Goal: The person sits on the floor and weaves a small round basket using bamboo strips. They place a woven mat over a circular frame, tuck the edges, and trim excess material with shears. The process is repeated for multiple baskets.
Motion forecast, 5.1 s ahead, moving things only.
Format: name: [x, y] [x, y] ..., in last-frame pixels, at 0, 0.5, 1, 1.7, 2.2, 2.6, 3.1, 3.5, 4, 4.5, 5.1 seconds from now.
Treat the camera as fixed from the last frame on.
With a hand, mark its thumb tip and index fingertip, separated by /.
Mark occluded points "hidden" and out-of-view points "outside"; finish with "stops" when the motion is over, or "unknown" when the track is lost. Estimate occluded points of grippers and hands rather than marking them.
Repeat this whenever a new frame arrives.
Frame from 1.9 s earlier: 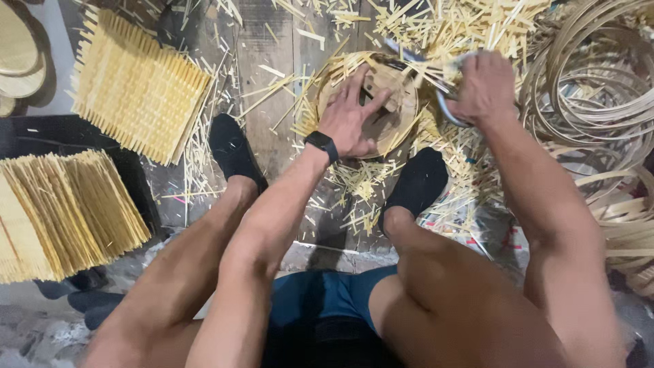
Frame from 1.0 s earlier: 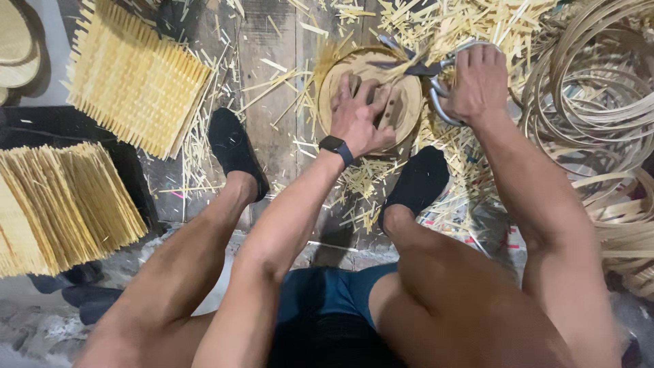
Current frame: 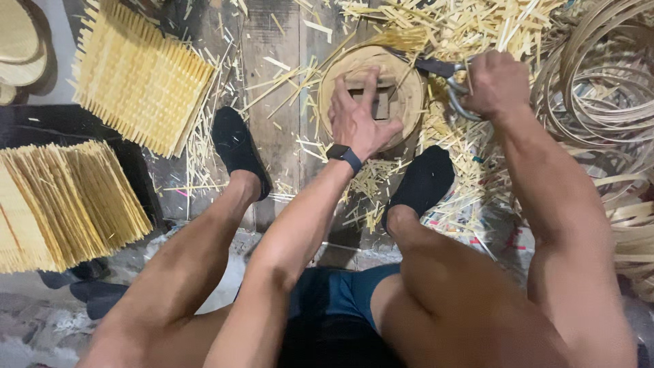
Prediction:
large metal shears: [446, 71] [439, 69] [418, 61] [497, 70] stops
round wooden mold with handle: [372, 98] [374, 101] [373, 106] [382, 113] [386, 119] [376, 116] [385, 111] [380, 103] [379, 104] [423, 98] [417, 101]
round woven bamboo basket: [372, 98] [374, 102] [373, 107] [382, 114] [386, 119] [376, 116] [385, 114] [380, 104] [379, 103] [421, 89] [418, 95]
left hand: [399, 120]/[373, 64] [387, 144]/[400, 82] [372, 149]/[406, 92] [388, 74]/[384, 58] [407, 71]/[403, 60] [342, 95]/[338, 85] [339, 93]/[341, 88] [346, 135]/[355, 131] [342, 129]/[345, 131] [365, 129]/[367, 100] [389, 99]/[406, 77]
right hand: [457, 85]/[482, 75] [456, 86]/[486, 61] [442, 79]/[468, 65] [438, 109]/[449, 97] [423, 109]/[431, 110] [420, 127]/[422, 124] [431, 128]/[426, 130] [413, 133]/[409, 138] [418, 128]/[423, 127] [425, 118]/[434, 99] [404, 106]/[422, 89]

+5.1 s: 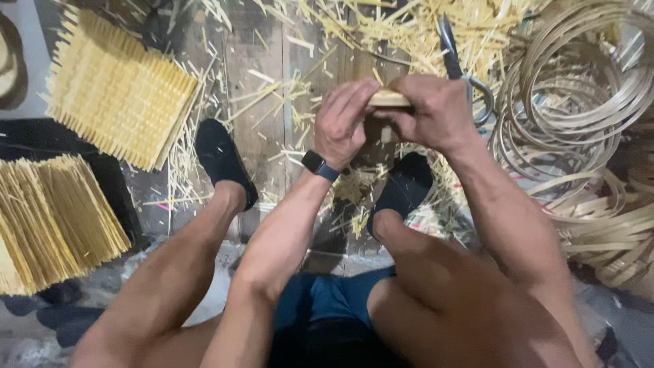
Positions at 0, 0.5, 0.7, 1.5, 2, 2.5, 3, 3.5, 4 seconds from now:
round wooden mold with handle: [388, 104] [389, 82] [383, 71] hidden hidden [340, 110] [349, 115] [393, 131] [376, 118]
round woven bamboo basket: [388, 98] [374, 81] [379, 82] [354, 108] [357, 103] [319, 111] [332, 109] [310, 121] [253, 104]
left hand: [363, 103]/[376, 81] [379, 111]/[363, 62] [367, 101]/[366, 48] [347, 89]/[343, 63] [345, 75]/[322, 49] [304, 91]/[297, 70] [312, 112]/[313, 92] [261, 87]/[265, 78] [184, 60]/[200, 67]
right hand: [377, 109]/[391, 93] [383, 143]/[439, 90] [408, 116]/[419, 89] [358, 103]/[377, 54] [358, 96]/[377, 53] [347, 156]/[366, 126] [344, 136]/[372, 99] [425, 146]/[408, 107] [419, 129]/[413, 105]

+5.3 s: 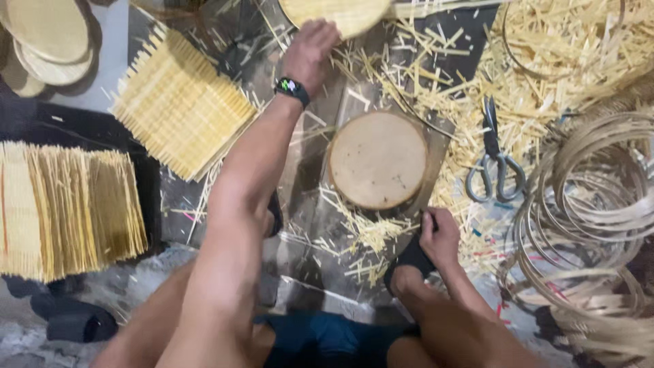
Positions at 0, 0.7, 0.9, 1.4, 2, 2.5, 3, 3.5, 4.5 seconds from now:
woven bamboo mat: [182, 103] [182, 103] [182, 103] [187, 95] [386, 145] [380, 142] [371, 147] [390, 155] [390, 155]
thin bamboo hoop: [562, 22] [562, 22] [562, 22] [562, 22] [562, 22] [562, 30] [562, 38] [485, 166] [388, 165]
left hand: [322, 55]/[336, 35] [297, 53]/[289, 13] [249, 127]/[214, 87] [150, 94]/[149, 88] [370, 209]/[372, 190] [340, 149]/[332, 143] [330, 144]/[304, 122] [366, 99]/[392, 107] [335, 142]/[332, 141]
right hand: [426, 215]/[426, 210] [421, 212]/[421, 208] [423, 210]/[422, 206] [428, 209]/[429, 205] [423, 169]/[427, 162] [450, 152]/[461, 141] [533, 86]/[537, 72] [516, 235]/[497, 225] [438, 162]/[441, 159]

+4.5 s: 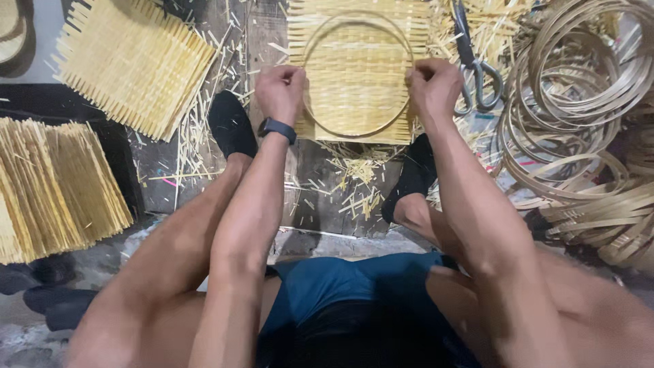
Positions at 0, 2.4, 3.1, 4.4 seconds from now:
woven bamboo mat: [358, 70] [363, 66] [348, 82] [362, 98]
thin bamboo hoop: [358, 75] [355, 68] [349, 79] [363, 103]
right hand: [410, 70]/[413, 66] [325, 134]/[325, 91] [362, 4]/[364, 23] [338, 140]/[335, 110]

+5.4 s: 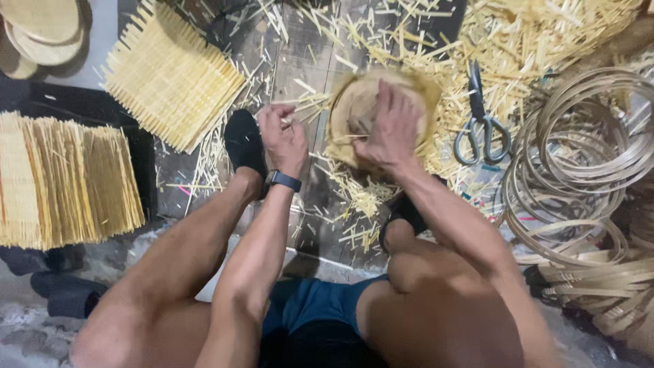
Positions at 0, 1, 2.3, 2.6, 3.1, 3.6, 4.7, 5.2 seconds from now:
large metal shears: [478, 116] [468, 131] [429, 121] [432, 119] [429, 119] [415, 106] [467, 120] [444, 115]
round wooden mold with handle: [380, 114] [366, 120] [369, 134] [370, 134] [372, 137] [368, 134] [368, 139] [371, 148]
woven bamboo mat: [382, 119] [364, 118] [369, 133] [368, 132] [369, 136] [367, 132] [364, 138] [369, 147]
left hand: [294, 120]/[292, 106] [380, 146]/[355, 96] [369, 163]/[381, 107] [387, 155]/[376, 106] [382, 169]/[387, 112] [372, 170]/[394, 120] [400, 147]/[374, 113] [388, 110]/[392, 104]
right hand: [352, 129]/[384, 81] [460, 153]/[479, 145] [434, 134]/[458, 124] [440, 132]/[459, 125] [439, 130]/[458, 126] [434, 121]/[453, 107] [442, 130]/[468, 122] [407, 146]/[420, 140]

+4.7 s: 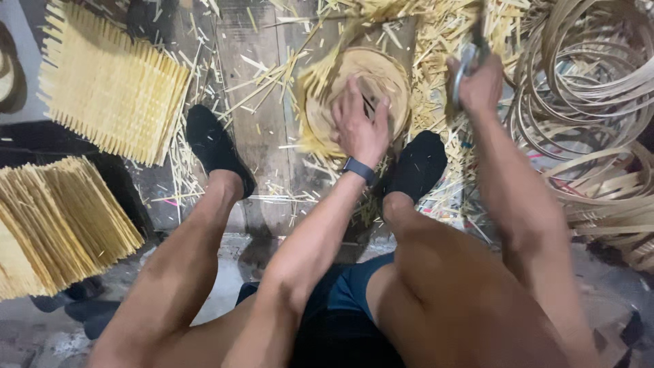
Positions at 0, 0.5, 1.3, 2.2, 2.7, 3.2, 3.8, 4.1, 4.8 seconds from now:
large metal shears: [474, 51] [444, 51] [440, 52] [458, 131] [443, 70] [429, 61] [416, 52] [432, 56] [418, 57]
woven bamboo mat: [353, 100] [361, 110] [362, 104] [365, 95] [362, 98] [363, 101] [364, 97] [366, 97] [365, 103]
left hand: [391, 106]/[353, 72] [374, 61]/[378, 53] [388, 116]/[350, 71] [389, 126]/[349, 70] [378, 132]/[352, 68] [369, 139]/[371, 67] [385, 125]/[369, 63] [377, 130]/[384, 72] [374, 128]/[390, 90]
right hand: [445, 70]/[477, 52] [405, 98]/[420, 88] [427, 94]/[458, 79] [452, 149]/[478, 131] [454, 78]/[475, 72] [440, 75]/[469, 55] [437, 67]/[460, 47] [447, 66]/[472, 48] [443, 69]/[464, 54]

